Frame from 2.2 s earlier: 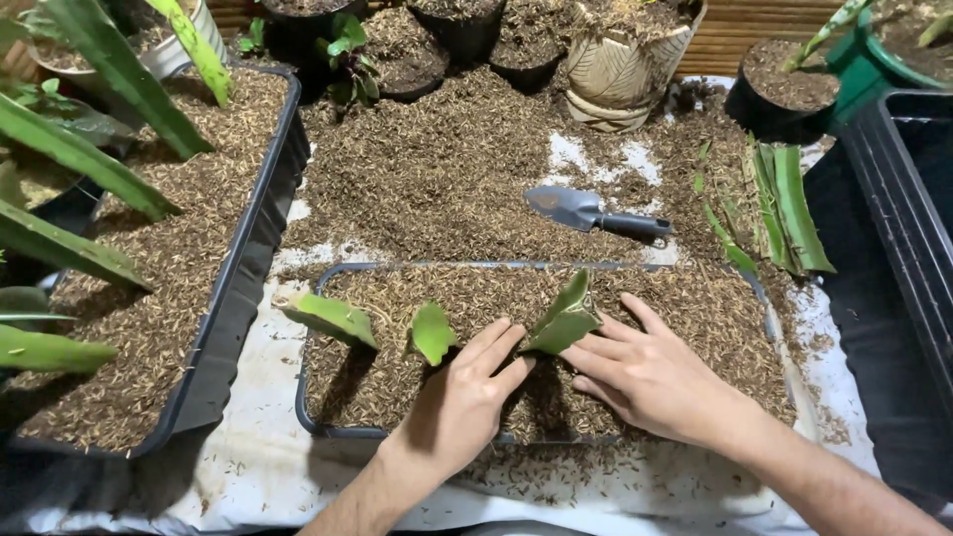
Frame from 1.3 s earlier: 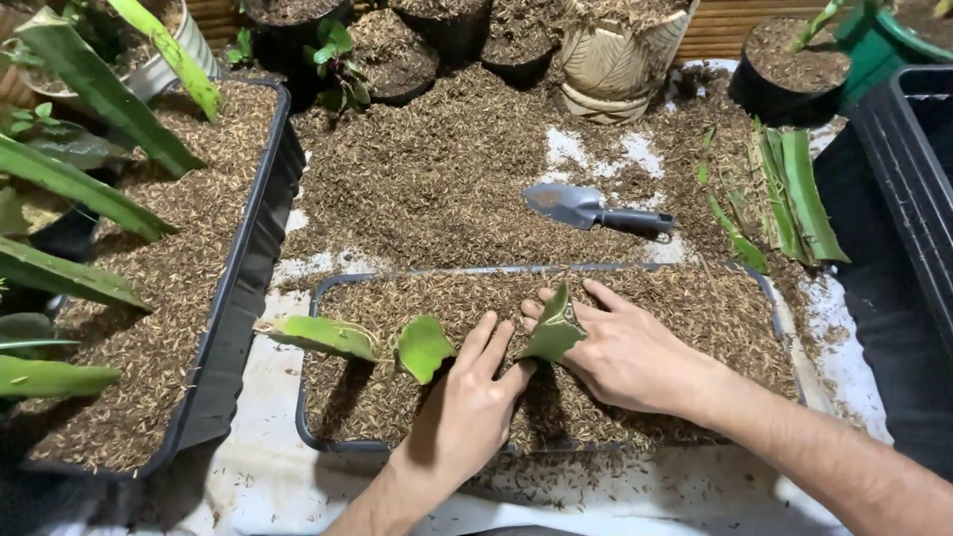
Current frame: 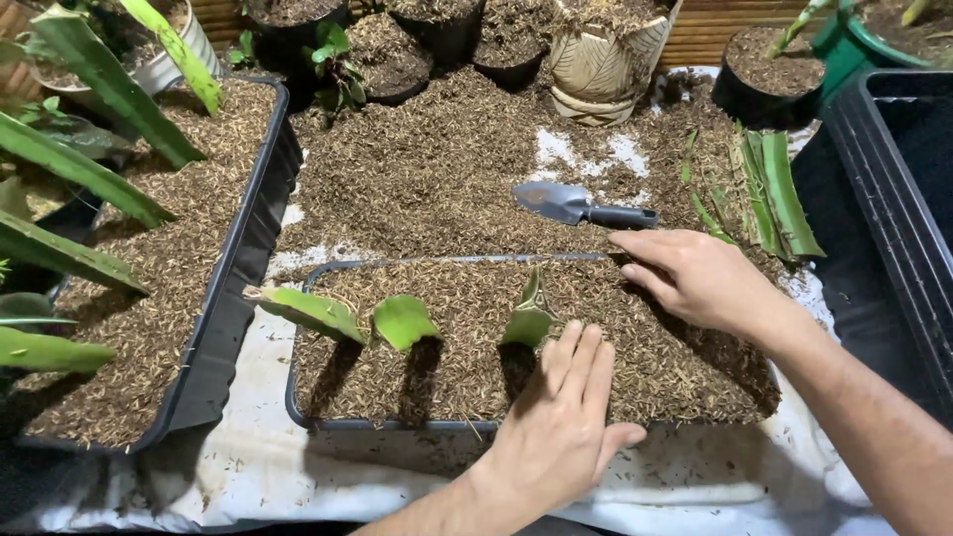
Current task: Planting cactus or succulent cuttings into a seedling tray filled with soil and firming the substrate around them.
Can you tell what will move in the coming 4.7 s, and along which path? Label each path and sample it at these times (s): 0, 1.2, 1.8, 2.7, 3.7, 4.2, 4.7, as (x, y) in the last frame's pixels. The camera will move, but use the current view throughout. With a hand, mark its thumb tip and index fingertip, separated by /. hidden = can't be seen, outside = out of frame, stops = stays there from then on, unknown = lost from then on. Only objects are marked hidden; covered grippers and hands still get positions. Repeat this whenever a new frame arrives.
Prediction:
black rectangular planter tray of soil: (533, 342) (446, 348) (433, 344) stops
left hand: (646, 433)/(607, 344) (538, 393)/(500, 322) (507, 401)/(496, 339) (504, 403)/(484, 338) (536, 412)/(495, 340) (532, 407)/(481, 371) (548, 415)/(498, 349)
right hand: (624, 274)/(607, 238) (528, 265)/(541, 279) (521, 399)/(509, 350) (526, 380)/(513, 348) (509, 384)/(513, 349) (512, 378)/(526, 351) (490, 380)/(519, 352)

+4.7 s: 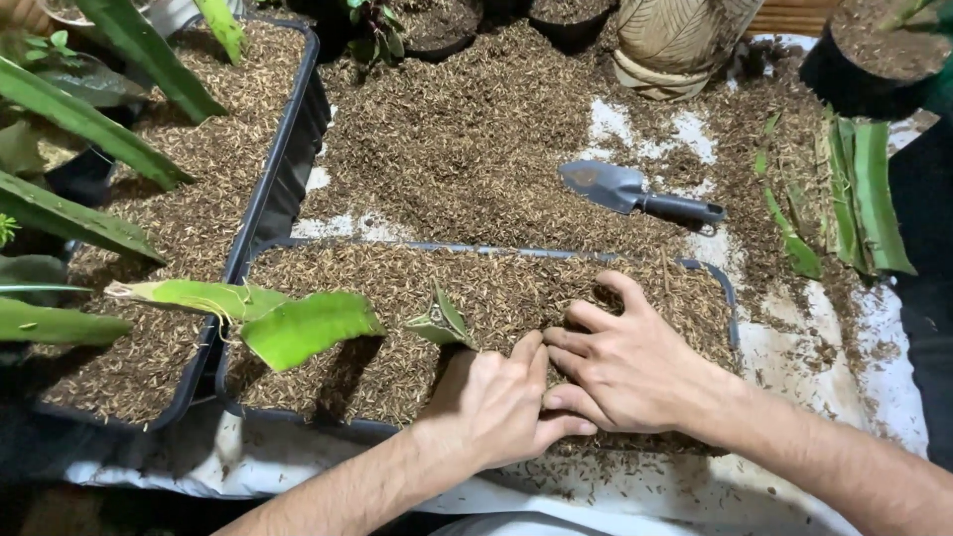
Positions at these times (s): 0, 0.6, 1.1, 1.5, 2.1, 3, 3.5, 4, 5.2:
green three-ribbed cactus cutting: (880, 198) (880, 198) (880, 198) (880, 198) (880, 198) (880, 198) (880, 198) (880, 198) (875, 176)
left hand: (594, 430)/(540, 349) (595, 425)/(542, 358) (593, 435)/(525, 363) (590, 431)/(540, 358) (586, 420)/(541, 349) (587, 428)/(542, 334) (580, 424)/(532, 343) (580, 409)/(536, 359) (866, 180)/(832, 184)
right hand: (542, 397)/(571, 362) (556, 400)/(562, 360) (555, 399)/(597, 374) (543, 402)/(560, 362) (556, 400)/(565, 364) (543, 408)/(564, 365) (544, 400)/(587, 379) (596, 372)/(576, 346) (899, 220)/(900, 213)

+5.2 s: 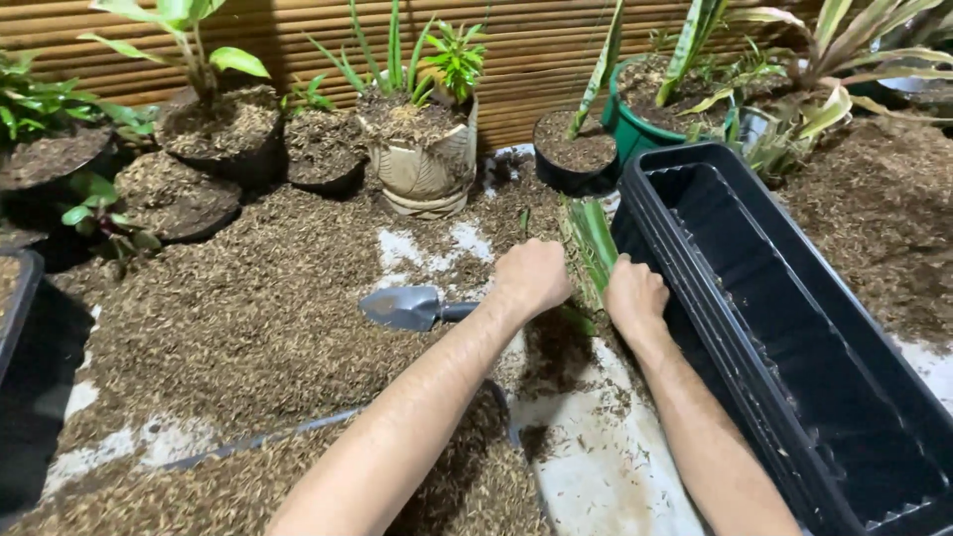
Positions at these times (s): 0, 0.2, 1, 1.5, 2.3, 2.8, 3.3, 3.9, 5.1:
green three-ribbed cactus cutting: (599, 250) (599, 249) (460, 267) (305, 470) outside outside outside outside outside
left hand: (565, 276)/(552, 279) (563, 281)/(551, 283) (460, 266)/(457, 253) (309, 477)/(323, 454) outside/(331, 522) outside outside/(306, 525) outside/(299, 521) outside/(311, 532)
right hand: (623, 281)/(625, 273) (621, 282)/(623, 274) (472, 308)/(466, 290) (339, 445)/(328, 395) outside outside outside outside outside/(435, 424)

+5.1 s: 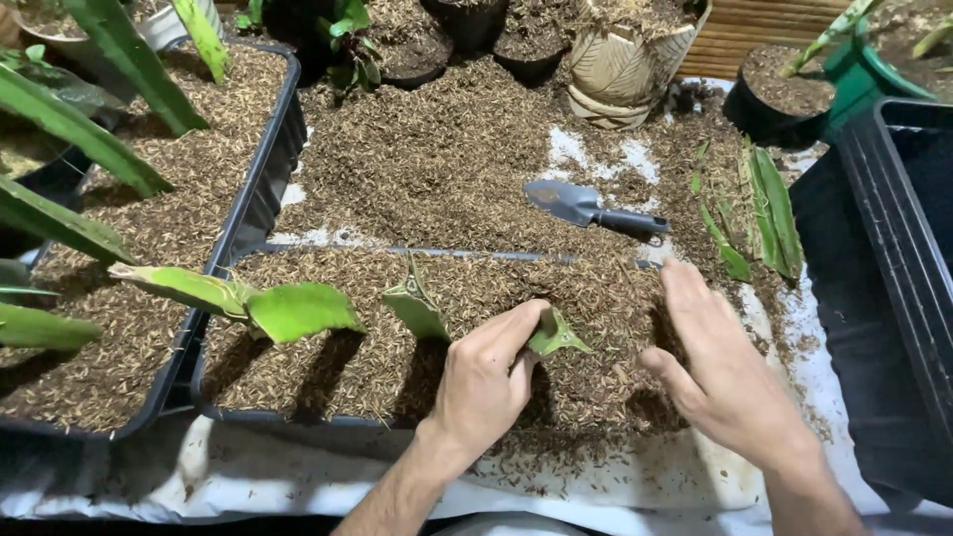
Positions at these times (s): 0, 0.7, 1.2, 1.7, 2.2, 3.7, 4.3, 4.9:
green three-ribbed cactus cutting: (551, 335) (556, 336) (552, 326) (555, 317) (556, 316) (557, 318) (549, 321) (549, 321)
left hand: (520, 340)/(550, 309) (518, 348)/(552, 306) (516, 341)/(542, 294) (509, 342)/(543, 292) (514, 344)/(539, 287) (529, 344)/(536, 289) (517, 379)/(519, 320) (511, 321)/(512, 271)
right hand: (643, 355)/(666, 262) (578, 365)/(545, 282) (611, 368)/(586, 310) (556, 388)/(536, 372) (566, 398)/(553, 384) (527, 424)/(533, 396) (556, 370)/(560, 343) (628, 219)/(628, 199)

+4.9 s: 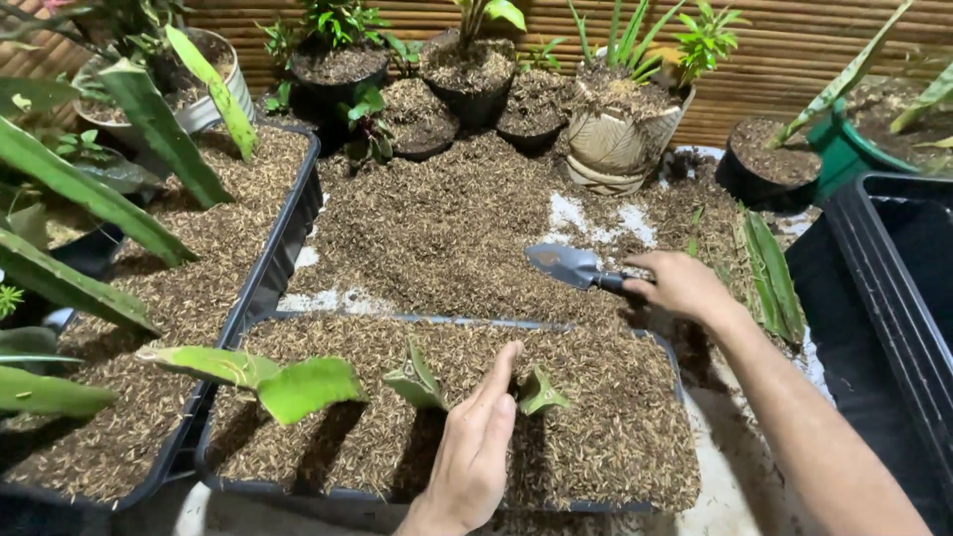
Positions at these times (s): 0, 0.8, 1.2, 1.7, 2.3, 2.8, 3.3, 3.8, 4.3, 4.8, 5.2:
small garden trowel with black handle: (594, 275) (559, 240) (553, 257) (581, 274) (575, 318) (637, 265) (626, 291) (578, 281) stops
left hand: (505, 396)/(507, 344) (511, 366)/(508, 328) (514, 369)/(509, 327) (515, 385)/(506, 336) (476, 465)/(467, 395) (520, 442)/(507, 381) (518, 438)/(513, 382) (517, 438)/(515, 386) (522, 447)/(511, 391) (521, 449)/(508, 395) (523, 455)/(504, 405)
right hand: (624, 285)/(624, 265) (575, 244)/(580, 245) (572, 261)/(571, 263) (607, 279)/(603, 283) (618, 317)/(601, 308) (669, 275)/(672, 277) (647, 291)/(645, 292) (608, 278)/(601, 279) (539, 364)/(500, 358) (532, 375)/(483, 360) (528, 392)/(471, 386)

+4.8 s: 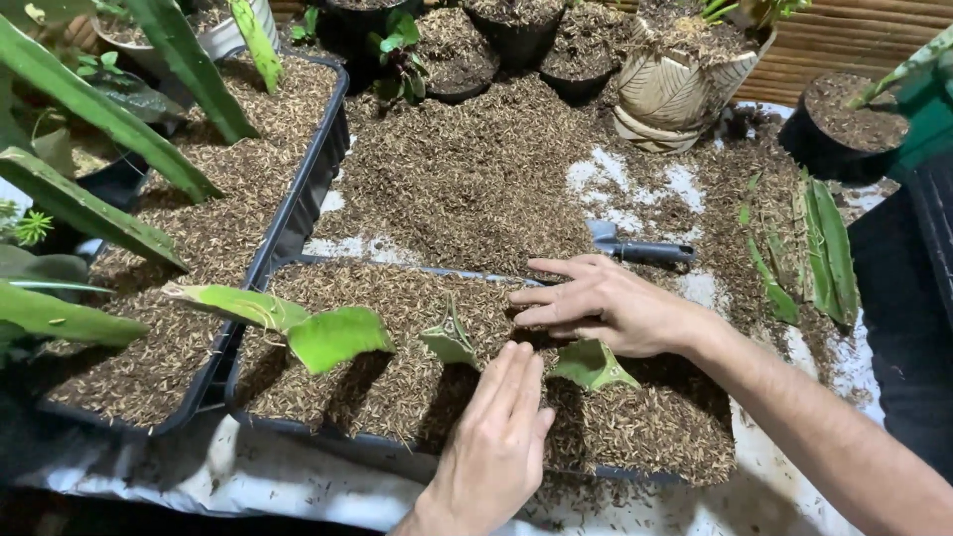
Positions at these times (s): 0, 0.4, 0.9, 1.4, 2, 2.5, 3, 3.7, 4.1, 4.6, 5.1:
left hand: (549, 412)/(540, 357) (550, 418)/(533, 367) (549, 407)/(540, 350) (546, 396)/(538, 327) (551, 390)/(544, 324) (547, 392)/(546, 348) (547, 433)/(545, 382) (501, 448)/(492, 389) (517, 485)/(523, 422) (537, 485)/(532, 413) (565, 437)/(544, 361)
right hand: (565, 338)/(514, 319) (565, 357)/(498, 344) (621, 373)/(562, 343) (601, 359)/(547, 321) (600, 383)/(567, 339) (591, 411)/(577, 381) (589, 450)/(572, 412) (560, 458)/(524, 398) (578, 486)/(536, 435) (585, 487)/(543, 445) (589, 479)/(556, 411)

